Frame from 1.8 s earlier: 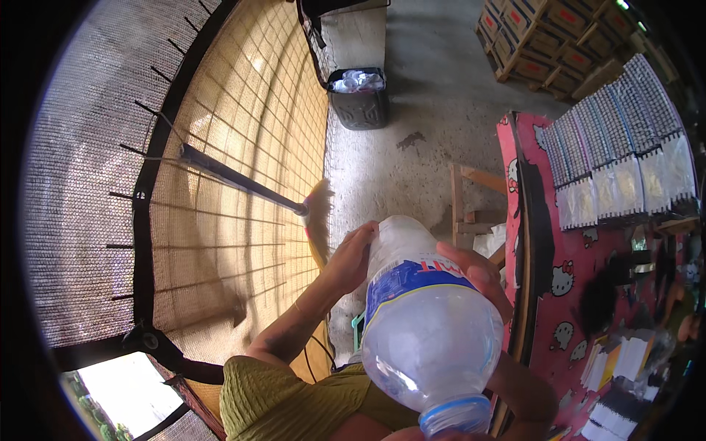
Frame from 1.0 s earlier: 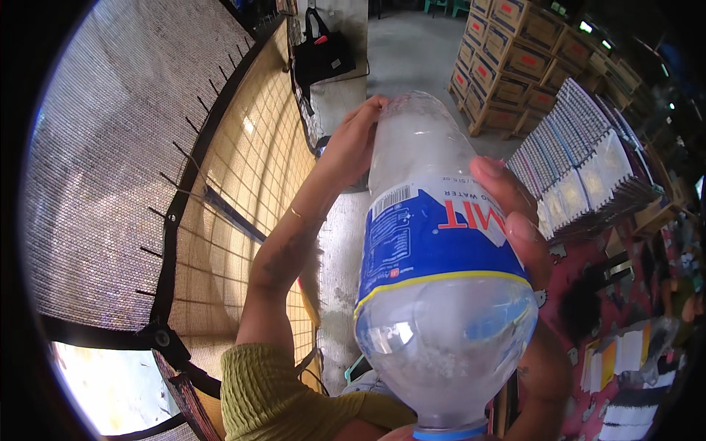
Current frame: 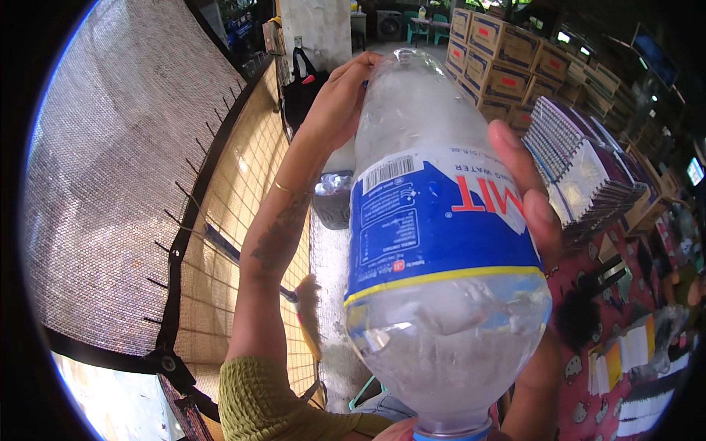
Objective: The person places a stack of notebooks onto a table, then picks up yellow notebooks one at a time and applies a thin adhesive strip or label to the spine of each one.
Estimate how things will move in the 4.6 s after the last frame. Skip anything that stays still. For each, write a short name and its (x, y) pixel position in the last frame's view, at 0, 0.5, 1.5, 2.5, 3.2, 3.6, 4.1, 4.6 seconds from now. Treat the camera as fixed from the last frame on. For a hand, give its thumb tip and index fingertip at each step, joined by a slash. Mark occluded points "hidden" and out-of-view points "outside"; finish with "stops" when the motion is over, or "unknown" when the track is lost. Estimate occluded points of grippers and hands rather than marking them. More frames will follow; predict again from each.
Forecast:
clear plastic water bottle with blue label: (443, 232) (414, 298) (402, 297) (400, 327) (432, 294) hidden hidden hidden
left hand: (372, 67)/(392, 65) (379, 263)/(383, 257) (406, 276)/(398, 272) (396, 326)/(397, 313) (432, 287)/(425, 278) (454, 290)/(452, 282) (444, 306)/(442, 301) (438, 311)/(437, 307)
right hand: (432, 221)/(511, 119) (395, 309)/(434, 241) (385, 316)/(410, 284) (385, 344)/(406, 314) (458, 316)/(460, 297) (465, 316)/(464, 300) (466, 328)/(459, 309) (463, 337)/(456, 313)

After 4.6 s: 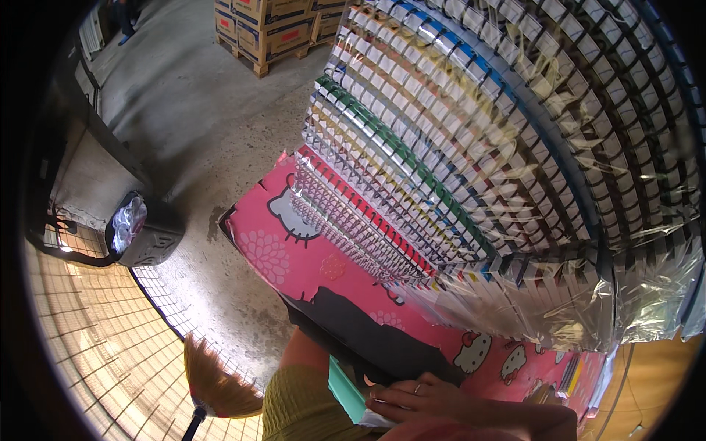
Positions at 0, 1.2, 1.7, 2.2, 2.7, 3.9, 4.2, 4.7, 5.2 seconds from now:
left hand: (327, 285)/(322, 278) (195, 383)/(200, 340) (402, 408)/(386, 390) (415, 414)/(391, 386) (405, 420)/(411, 400) (394, 414)/(351, 395) (398, 420)/(371, 398) (332, 415)/(321, 402) (411, 416)/(422, 405)
right hand: (398, 416)/(368, 402) outside/(313, 429) (430, 422)/(435, 405) (436, 427)/(454, 411) (444, 436)/(454, 423) (435, 428)/(433, 427) (435, 427)/(433, 427) outside (426, 428)/(433, 417)

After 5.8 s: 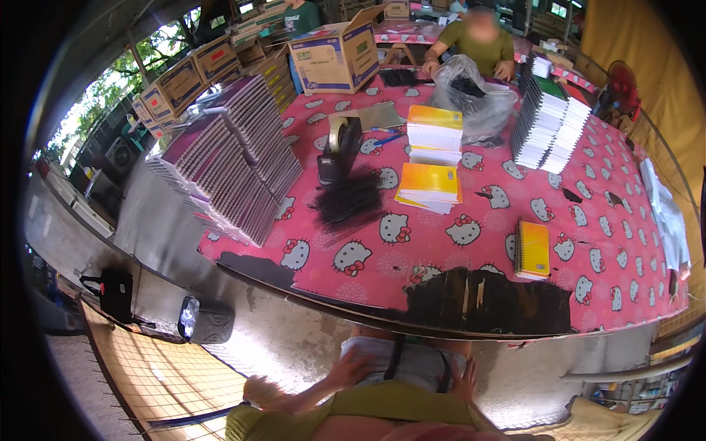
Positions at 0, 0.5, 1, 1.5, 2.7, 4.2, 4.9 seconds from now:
small yellow notebook: (429, 179) (429, 179) (426, 175) (438, 236) (432, 289) stops
left hand: (373, 366)/(372, 349) (374, 368)/(353, 347) (421, 192)/(423, 180) (427, 247)/(434, 241) (387, 278)/(390, 267) (405, 282)/(410, 270) (416, 302)/(410, 265)
right hand: (440, 382)/(448, 361) (447, 389)/(460, 368) (438, 289)/(438, 275) (467, 267)/(482, 241) (441, 296)/(440, 284) stops

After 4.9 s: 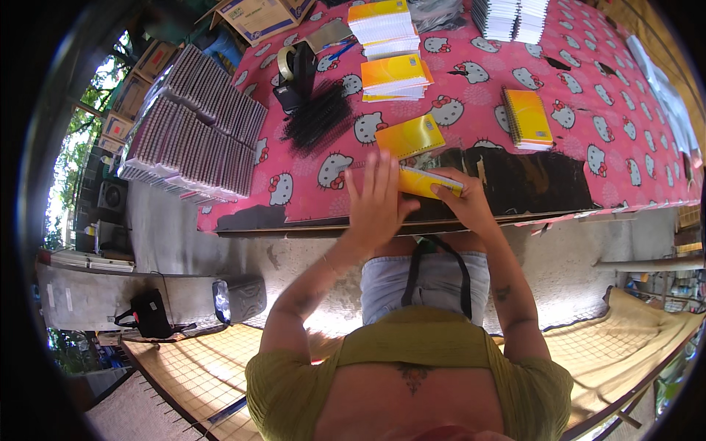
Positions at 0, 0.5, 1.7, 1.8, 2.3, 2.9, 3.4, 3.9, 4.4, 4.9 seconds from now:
small yellow notebook: (425, 183) (429, 187) (425, 185) (438, 187) (422, 187) (434, 192) (433, 195) (457, 161) (536, 106) (528, 121)
black spiral binding coil: (373, 168) hidden (412, 179) (412, 179) (409, 178) (429, 182) (430, 187) (454, 153) (519, 107) (516, 113)
left hand: (412, 199)/(392, 159) (426, 203)/(397, 160) (448, 234)/(433, 185) (450, 224)/(433, 174) (444, 220)/(437, 184) (441, 195)/(445, 181) (442, 196)/(445, 185) (444, 171)/(449, 153) (419, 146)/(420, 136) (404, 162)/(405, 148)
right hand: (433, 190)/(426, 175) (431, 192)/(423, 176) (434, 195)/(428, 179) (435, 196)/(428, 180) (430, 197)/(430, 182) (461, 192)/(455, 185) (462, 194)/(458, 189) (459, 191)/(480, 150) (543, 102)/(550, 87) (503, 97)/(518, 79)

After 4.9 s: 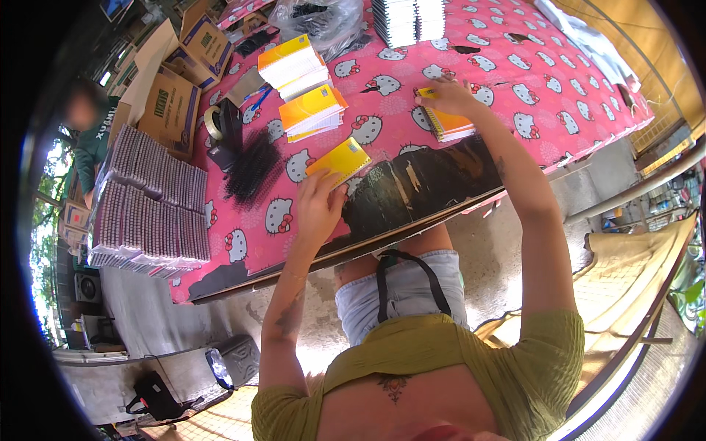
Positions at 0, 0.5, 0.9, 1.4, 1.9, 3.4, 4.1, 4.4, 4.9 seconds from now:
small yellow notebook: (339, 163) (338, 162) (346, 163) (369, 190) (368, 189) (370, 208) (376, 204) (379, 201) (381, 202)
black spiral binding coil: hidden hidden hidden hidden (315, 198) hidden hidden hidden (336, 205)
left hand: (339, 189)/(336, 177) (344, 189)/(343, 171) (340, 187)/(345, 163) (275, 180)/(270, 169) (319, 198)/(317, 188) (365, 208)/(325, 173) (377, 217)/(358, 180) (388, 216)/(355, 177) (400, 231)/(375, 188)
right hand: (418, 99)/(429, 78) (414, 99)/(425, 80) (380, 181)/(371, 147) (380, 190)/(376, 177) (381, 188)/(370, 178) (375, 205)/(364, 190) (381, 210)/(369, 197) stops

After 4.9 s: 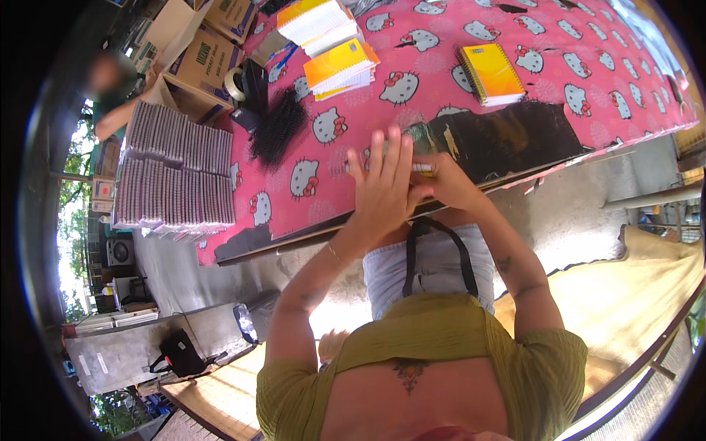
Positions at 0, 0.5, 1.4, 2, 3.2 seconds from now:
small yellow notebook: (414, 168) (412, 172) (476, 55) (488, 67) (490, 69)
small yellow notebook: (334, 63) (334, 63) (334, 63) (335, 59) (410, 149)
black spiral binding coil: (364, 169) (408, 167) (460, 61) (471, 71) (471, 72)
left hand: (432, 201)/(407, 152) (411, 170)/(411, 161) (350, 82)/(344, 67) (336, 81)/(337, 68) (368, 146)/(359, 123)
right hand: (409, 177)/(398, 160) (431, 176)/(423, 157) (484, 97)/(477, 72) (482, 98)/(491, 78) (427, 152)/(427, 132)

